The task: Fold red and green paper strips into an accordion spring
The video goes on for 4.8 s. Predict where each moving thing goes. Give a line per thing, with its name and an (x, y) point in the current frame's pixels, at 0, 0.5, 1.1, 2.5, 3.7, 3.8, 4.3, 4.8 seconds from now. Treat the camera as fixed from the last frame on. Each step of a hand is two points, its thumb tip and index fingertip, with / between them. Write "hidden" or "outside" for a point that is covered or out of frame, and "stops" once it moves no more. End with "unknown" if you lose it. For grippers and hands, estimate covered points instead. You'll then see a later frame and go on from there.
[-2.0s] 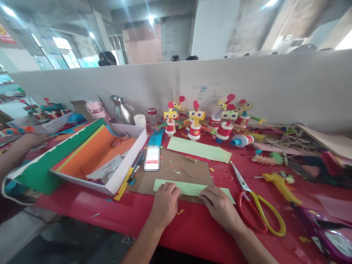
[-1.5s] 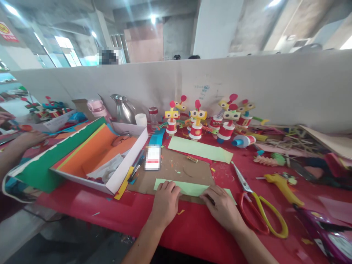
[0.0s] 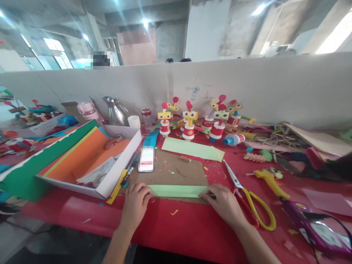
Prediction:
left hand: (150, 193)/(151, 196) (145, 189)/(145, 191) (144, 188)/(141, 193) (168, 210)/(168, 193) (161, 207)/(153, 189) (157, 205)/(149, 189) (168, 190)/(171, 185) (171, 186)/(174, 181)
right hand: (202, 193)/(208, 198) (199, 192)/(204, 197) (207, 189)/(210, 196) (187, 211)/(187, 193) (195, 211)/(204, 193) (194, 212)/(205, 193) (199, 194)/(197, 184) (194, 189)/(194, 189)

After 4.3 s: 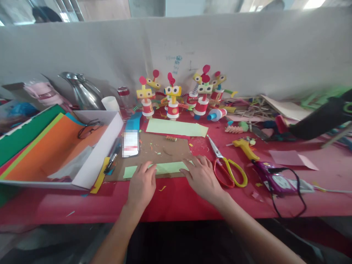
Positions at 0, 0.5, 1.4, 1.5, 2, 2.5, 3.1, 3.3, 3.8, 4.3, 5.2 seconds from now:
left hand: (153, 171)/(157, 166) (157, 167)/(160, 161) (158, 171)/(161, 170) (158, 171)/(162, 169) (158, 172)/(165, 168) (156, 171)/(161, 168) (121, 180)/(132, 170) (126, 182)/(132, 168) (68, 205)/(59, 191) unknown
right hand: (184, 169)/(182, 160) (180, 166)/(180, 165) (193, 170)/(184, 167) (194, 169)/(184, 167) (201, 169)/(194, 166) (175, 179)/(168, 168) (175, 179)/(169, 168) (175, 179)/(169, 168) (175, 179)/(168, 168) (175, 179)/(168, 168) (192, 169)/(188, 164)

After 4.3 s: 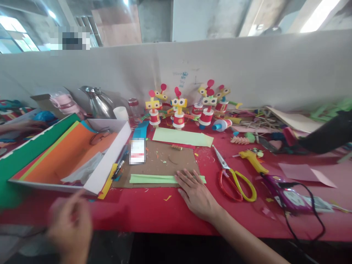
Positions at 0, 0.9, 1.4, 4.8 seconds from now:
light green paper strip: (167, 179) (170, 179) (166, 179) (175, 171)
right hand: (180, 189)/(174, 176) (198, 179)/(194, 173) (198, 178)/(193, 180) (203, 173)/(203, 172)

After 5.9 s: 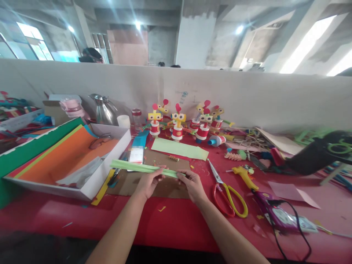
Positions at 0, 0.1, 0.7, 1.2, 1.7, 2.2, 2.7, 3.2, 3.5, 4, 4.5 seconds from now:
left hand: (163, 169)/(165, 166) (163, 168)/(164, 167) (138, 159)/(138, 158) (159, 167)/(159, 165) (159, 169)/(159, 167) (159, 167)/(159, 169) (160, 167)/(158, 166) (160, 168)/(159, 168) (154, 164)/(154, 165) (148, 161)/(147, 159) (152, 163)/(150, 163)
right hand: (177, 174)/(176, 172) (177, 174)/(176, 172) (186, 173)/(185, 169) (180, 175)/(178, 172) (178, 177)/(177, 171) (178, 174)/(179, 174) (177, 175)/(174, 175) (169, 175)/(165, 175) (169, 174)/(165, 175) (174, 173)/(171, 174) (170, 176)/(167, 171)

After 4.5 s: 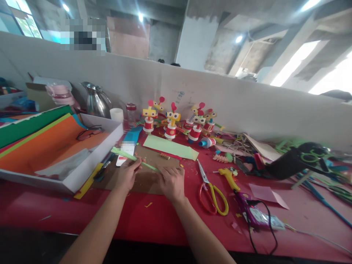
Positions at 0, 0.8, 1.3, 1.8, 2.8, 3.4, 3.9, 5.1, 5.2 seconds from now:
light green paper strip: (143, 163) (155, 169) (165, 174) (164, 174) (151, 165) (147, 173) (145, 165) (154, 161) (155, 162)
left hand: (143, 159)/(140, 159) (132, 154)/(132, 155) (144, 160)/(143, 161) (140, 158)/(138, 160) (141, 160)/(141, 161) (160, 173)/(162, 172) (155, 168)/(155, 169) (143, 159)/(141, 159) (139, 159)/(136, 159)
right hand: (160, 173)/(157, 168) (163, 172)/(160, 174) (154, 170)/(153, 169) (157, 170)/(155, 173) (172, 170)/(170, 173) (166, 175)/(162, 175) (162, 175)/(160, 177) (167, 162)/(168, 161) (171, 163)/(172, 161)

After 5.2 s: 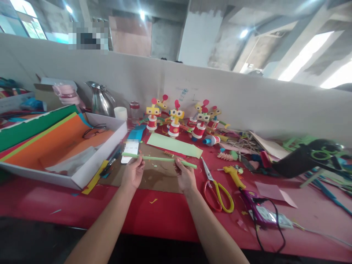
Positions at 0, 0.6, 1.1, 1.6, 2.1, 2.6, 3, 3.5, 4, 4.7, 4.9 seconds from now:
light green paper strip: (159, 159) (163, 160) (166, 158) (158, 162) (156, 162) (155, 157) (152, 157) (146, 164) (145, 165) (154, 161) (153, 163)
left hand: (143, 156)/(141, 156) (145, 155)/(144, 155) (136, 152)/(134, 153) (154, 160)/(154, 158) (154, 160)/(152, 159) (140, 155)/(136, 154) (131, 151)/(131, 154) (158, 163)/(159, 163) (157, 162)/(158, 162) (136, 157)/(132, 157) (131, 157)/(122, 155)
right hand: (176, 160)/(176, 158) (172, 160)/(172, 159) (177, 158)/(179, 158) (166, 167)/(167, 165) (170, 161)/(170, 162) (184, 158)/(186, 160) (185, 158)/(186, 159) (176, 160)/(176, 161) (170, 162)/(169, 165) (181, 160)/(183, 161) (180, 162)/(181, 162)

